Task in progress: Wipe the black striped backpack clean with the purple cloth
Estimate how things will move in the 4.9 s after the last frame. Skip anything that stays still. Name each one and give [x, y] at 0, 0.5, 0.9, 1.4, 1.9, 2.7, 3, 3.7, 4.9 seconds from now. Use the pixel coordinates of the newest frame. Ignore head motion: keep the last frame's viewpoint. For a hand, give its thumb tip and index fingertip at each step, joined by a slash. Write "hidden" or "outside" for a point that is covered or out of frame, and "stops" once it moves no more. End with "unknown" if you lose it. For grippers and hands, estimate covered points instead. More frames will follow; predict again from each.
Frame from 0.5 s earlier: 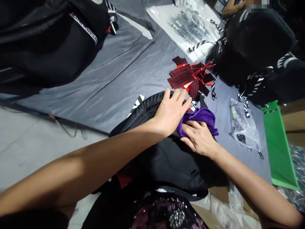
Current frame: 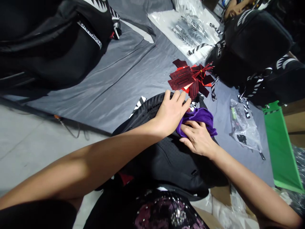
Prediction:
black backpack with striped straps: [164, 153] [164, 153] [162, 151] [166, 154] [175, 168] [173, 166] [171, 166] [168, 163] [167, 157]
purple cloth: [199, 121] [199, 121] [197, 120] [200, 122] [200, 130] [192, 127] [187, 125] [182, 125] [185, 120]
left hand: [182, 109]/[190, 100] [182, 110]/[190, 100] [182, 109]/[189, 99] [177, 119]/[192, 100] [161, 131]/[179, 90] [156, 117]/[173, 96] [157, 119]/[173, 95] [154, 111]/[165, 92] [158, 113]/[166, 93]
right hand: [180, 139]/[181, 131] [180, 137]/[182, 131] [181, 136]/[181, 131] [183, 134]/[185, 131] [177, 146]/[181, 146] [170, 140]/[174, 139] [162, 140]/[166, 134] [156, 139]/[164, 132] [161, 144]/[163, 126]

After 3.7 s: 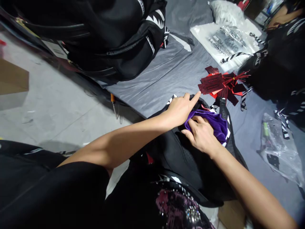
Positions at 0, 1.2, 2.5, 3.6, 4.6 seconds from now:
black backpack with striped straps: [191, 156] [190, 150] [189, 147] stops
purple cloth: [210, 125] [213, 121] [213, 117] [211, 116] [213, 119]
right hand: [184, 132]/[190, 128] [188, 136]/[190, 123] [189, 135]/[191, 123] [190, 134]/[193, 120] [194, 135]/[194, 124]

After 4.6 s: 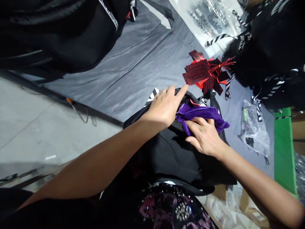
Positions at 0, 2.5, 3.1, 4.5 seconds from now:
black backpack with striped straps: [179, 149] [194, 153] [201, 171] [185, 160]
purple cloth: [202, 117] [226, 128] stops
left hand: [171, 107]/[185, 87] [175, 114]/[185, 85] [213, 130]/[213, 115] [169, 127]/[159, 105]

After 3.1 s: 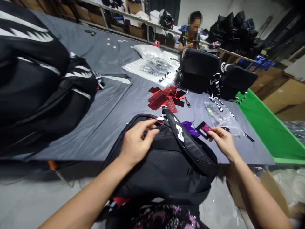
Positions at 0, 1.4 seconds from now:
left hand: [156, 129]/[155, 121] [140, 145]/[123, 131]
right hand: [208, 132]/[207, 132] [154, 134]/[152, 139]

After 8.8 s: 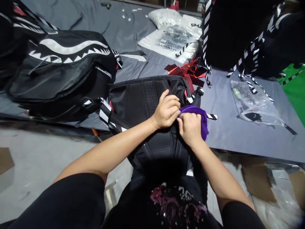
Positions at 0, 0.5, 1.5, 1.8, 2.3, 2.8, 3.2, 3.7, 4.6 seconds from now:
black backpack with striped straps: [152, 121] [152, 121] [151, 114] [151, 112] [155, 108] [156, 107] [160, 108] [158, 108] [154, 111]
purple cloth: [196, 119] [198, 123] [193, 116] [193, 115] [189, 115] [187, 115] [196, 113] [229, 114] [192, 115]
left hand: [180, 113]/[178, 114] [184, 117]/[182, 119] stops
right hand: [184, 121]/[185, 123] [193, 125]/[197, 119] [189, 118]/[196, 106] [185, 117]/[197, 103] [182, 115]/[192, 99] [181, 116]/[191, 99] [188, 113]/[196, 106] [240, 115]/[232, 114] [188, 120]/[186, 115]

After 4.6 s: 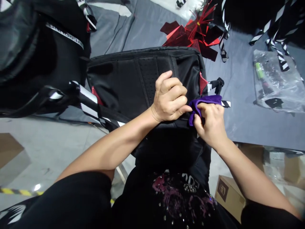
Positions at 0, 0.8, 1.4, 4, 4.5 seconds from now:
purple cloth: [204, 107] [206, 109] [209, 111] hidden [222, 136]

